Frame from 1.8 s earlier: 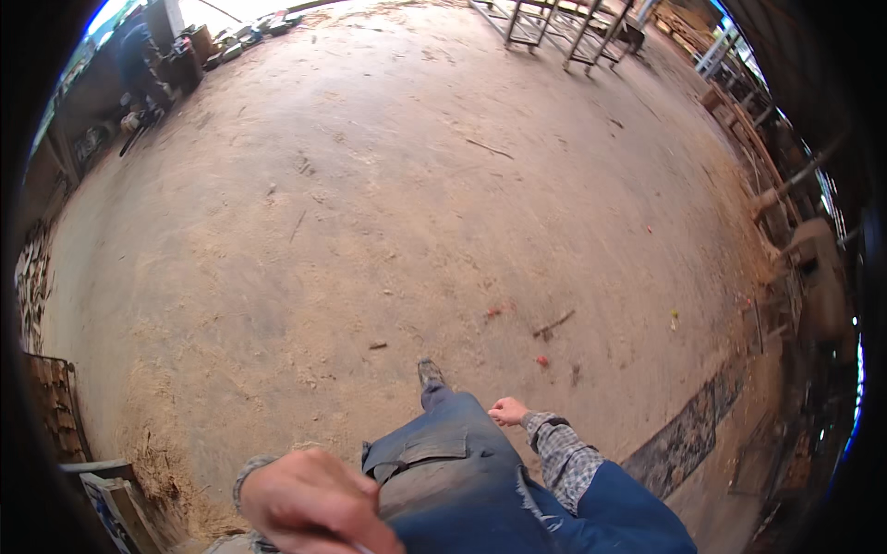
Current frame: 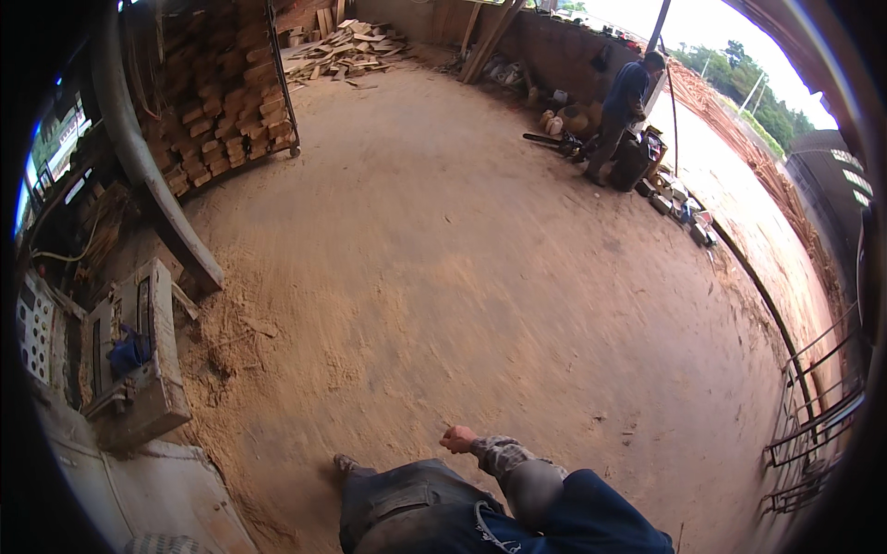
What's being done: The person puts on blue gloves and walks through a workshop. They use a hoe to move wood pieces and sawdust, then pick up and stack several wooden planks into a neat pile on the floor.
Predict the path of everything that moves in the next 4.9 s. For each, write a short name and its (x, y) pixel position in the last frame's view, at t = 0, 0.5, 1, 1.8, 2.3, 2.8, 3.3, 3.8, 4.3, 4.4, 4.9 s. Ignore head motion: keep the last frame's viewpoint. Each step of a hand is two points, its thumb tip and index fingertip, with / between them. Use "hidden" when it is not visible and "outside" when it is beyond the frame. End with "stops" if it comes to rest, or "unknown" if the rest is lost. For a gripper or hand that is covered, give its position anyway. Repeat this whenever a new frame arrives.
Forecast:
blue and purple work glove: (130, 356) (130, 356) (130, 356) (128, 343) (162, 286) (181, 295) (235, 252) (324, 206) (380, 159) (379, 145) (382, 109)
blue and purple work glove: (119, 360) (119, 360) (119, 360) (119, 360) (119, 360) (127, 349) (204, 263) (311, 210) (365, 164) (366, 149) (387, 118)
right hand: (440, 442)/(445, 445) (386, 422)/(391, 426) (339, 365)/(349, 369) (274, 348)/(280, 351) (174, 304)/(169, 275) (186, 278)/(185, 286) (237, 249)/(240, 250) (325, 212)/(329, 206) (388, 157)/(389, 157) (386, 143)/(387, 142) (381, 110)/(382, 103)

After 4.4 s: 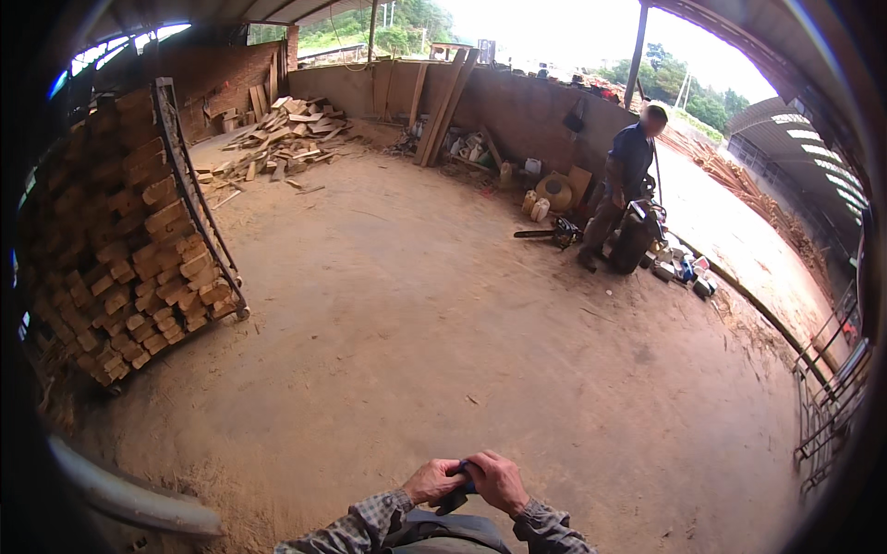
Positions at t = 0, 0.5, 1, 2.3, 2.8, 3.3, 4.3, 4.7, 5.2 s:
blue and purple work glove: (463, 476) (415, 347) (426, 263) hidden hidden hidden hidden hidden hidden
blue and purple work glove: (449, 500) (433, 372) (425, 284) (428, 182) (451, 171) (461, 158) (477, 139) (471, 140) (455, 137)
left hand: (472, 472)/(475, 477) (418, 348)/(427, 358) (433, 277)/(426, 285) (432, 183)/(430, 185) (449, 171)/(444, 170) (457, 166)/(456, 169) (477, 142)/(477, 146) (469, 140)/(466, 144) (456, 139)/(454, 143)
right hand: (472, 467)/(471, 462) (418, 363)/(415, 347) (438, 286)/(431, 290) (411, 202)/(405, 196) (447, 173)/(442, 169) (471, 157)/(474, 161) (475, 120)/(470, 120) (467, 140)/(472, 142) (451, 144)/(455, 150)

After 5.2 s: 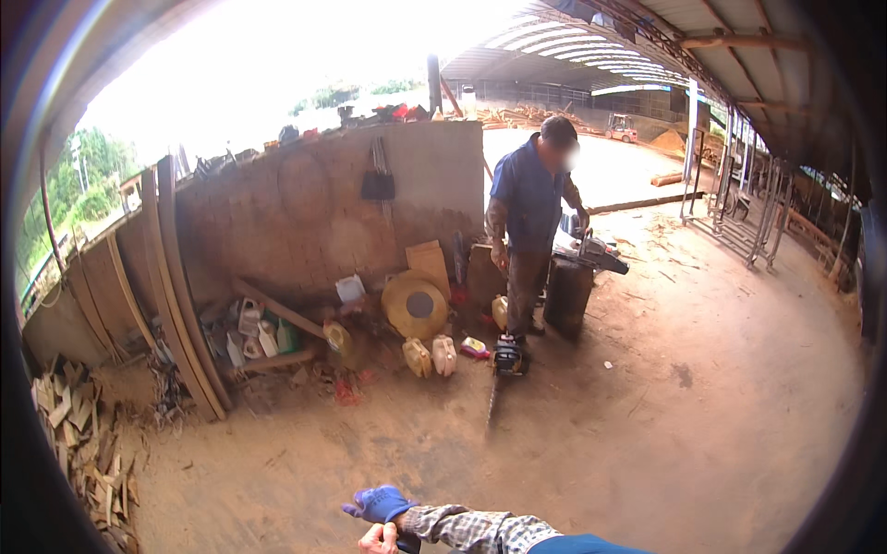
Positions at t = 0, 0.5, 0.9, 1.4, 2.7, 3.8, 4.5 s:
blue and purple work glove: (406, 542) outside outside outside hidden hidden hidden
left hand: (391, 525)/(396, 536) outside outside outside unknown
right hand: (349, 510)/(364, 504) (428, 521)/(442, 498) (440, 529)/(439, 538) outside unknown

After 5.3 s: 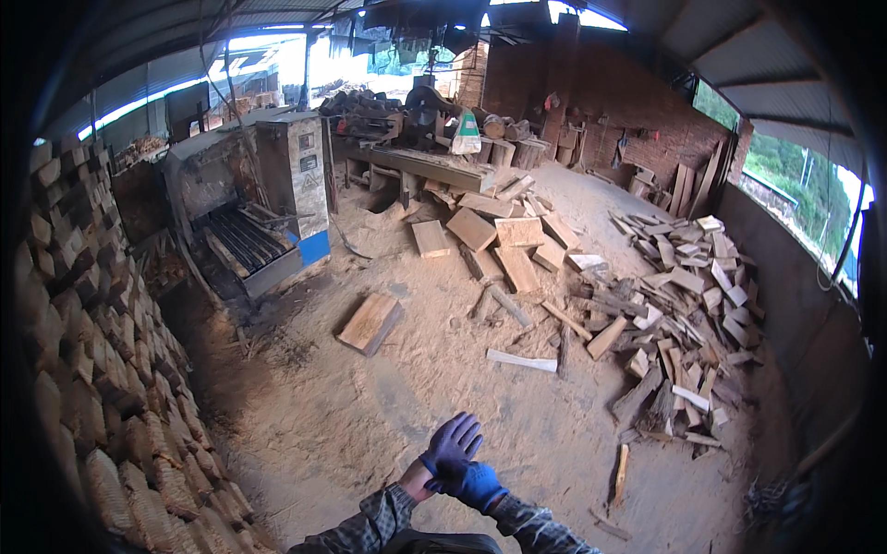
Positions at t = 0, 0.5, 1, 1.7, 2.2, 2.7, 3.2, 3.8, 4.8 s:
long-handled metal shovel: hidden (342, 215) (342, 215) (342, 215) (342, 215) (342, 215) (342, 215) (320, 193) (407, 225)
left hand: (459, 429)/(475, 425) (430, 353)/(441, 343) (460, 305)/(471, 308) (416, 312)/(419, 323) (385, 297)/(389, 312) (403, 275)/(404, 279) (383, 259)/(379, 261) (313, 180)/(309, 173) (367, 160)/(365, 163)
right hand: (430, 489)/(441, 474) (431, 421)/(430, 417) (459, 365)/(460, 370) (466, 349)/(464, 352) (492, 347)/(494, 356) (470, 248)/(468, 253) (456, 240)/(456, 244) (434, 215)/(434, 219) (392, 201)/(380, 203)

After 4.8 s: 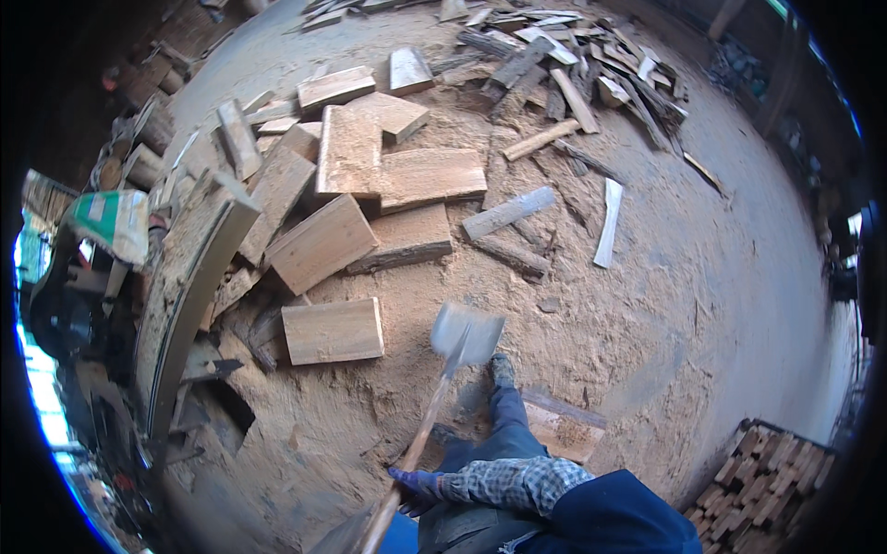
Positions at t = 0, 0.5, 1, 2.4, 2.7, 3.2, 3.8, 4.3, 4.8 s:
long-handled metal shovel: (428, 420) (442, 396) (490, 290) (463, 210) (486, 190) (494, 139) (488, 182) (511, 224) (597, 128)
narrow gray wood slab: (509, 212) (509, 212) (509, 162) (491, 76) (484, 91) (480, 52) (516, 68) stops
dark bark-covered wood piece: (510, 255) (510, 255) (586, 147) hidden hidden hidden hidden hidden hidden
thin pale wood stick: (541, 140) (541, 140) (542, 115) (531, 94) (531, 94) (535, 66) hidden hidden hidden
left hand: outside (338, 550)/(330, 542) (427, 432)/(417, 445) (391, 351)/(365, 344) (370, 357)/(348, 360) (415, 263)/(397, 273) (340, 365)/(328, 369) (376, 421)/(347, 435) (544, 231)/(524, 232)
right hand: (388, 474)/(397, 497) (409, 434)/(408, 440) (484, 291)/(480, 298) (432, 241)/(435, 254) (450, 235)/(448, 247) (479, 179)/(477, 180) (466, 206)/(464, 207) (482, 263)/(482, 266) (594, 115)/(595, 122)

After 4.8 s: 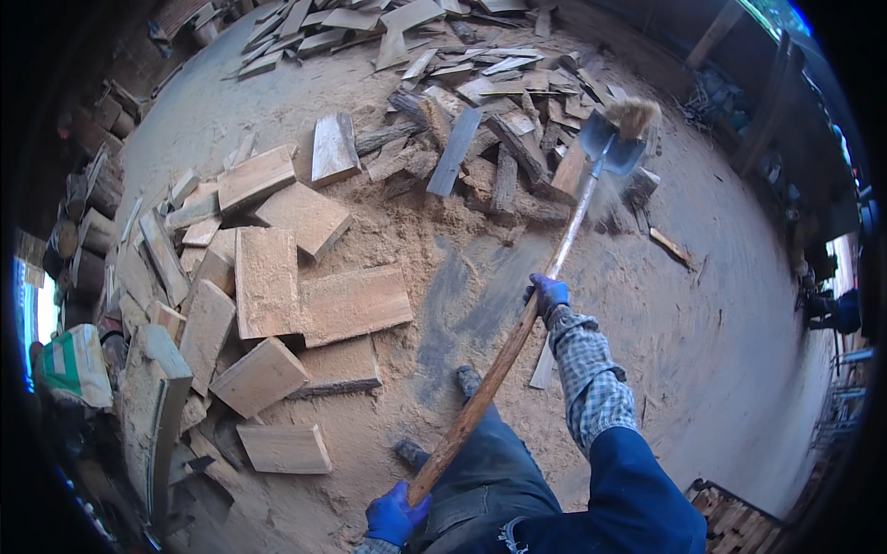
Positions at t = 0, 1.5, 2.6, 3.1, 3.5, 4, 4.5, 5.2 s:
long-handled metal shovel: (527, 319) (428, 505) outside outside hidden hidden hidden hidden
wide rectangular wooden plank: (284, 449) (284, 449) (284, 449) (284, 449) (284, 449) (284, 449) (283, 443) (263, 472)
left hand: (425, 502)/(408, 496) outside unknown
right hand: (532, 274)/(533, 280) (476, 404)/(479, 402) (350, 482)/(351, 477) (332, 481)/(343, 481) (305, 501)/(311, 498) (312, 468)/(326, 459) (297, 421)/(310, 418) (256, 473)/(274, 470)

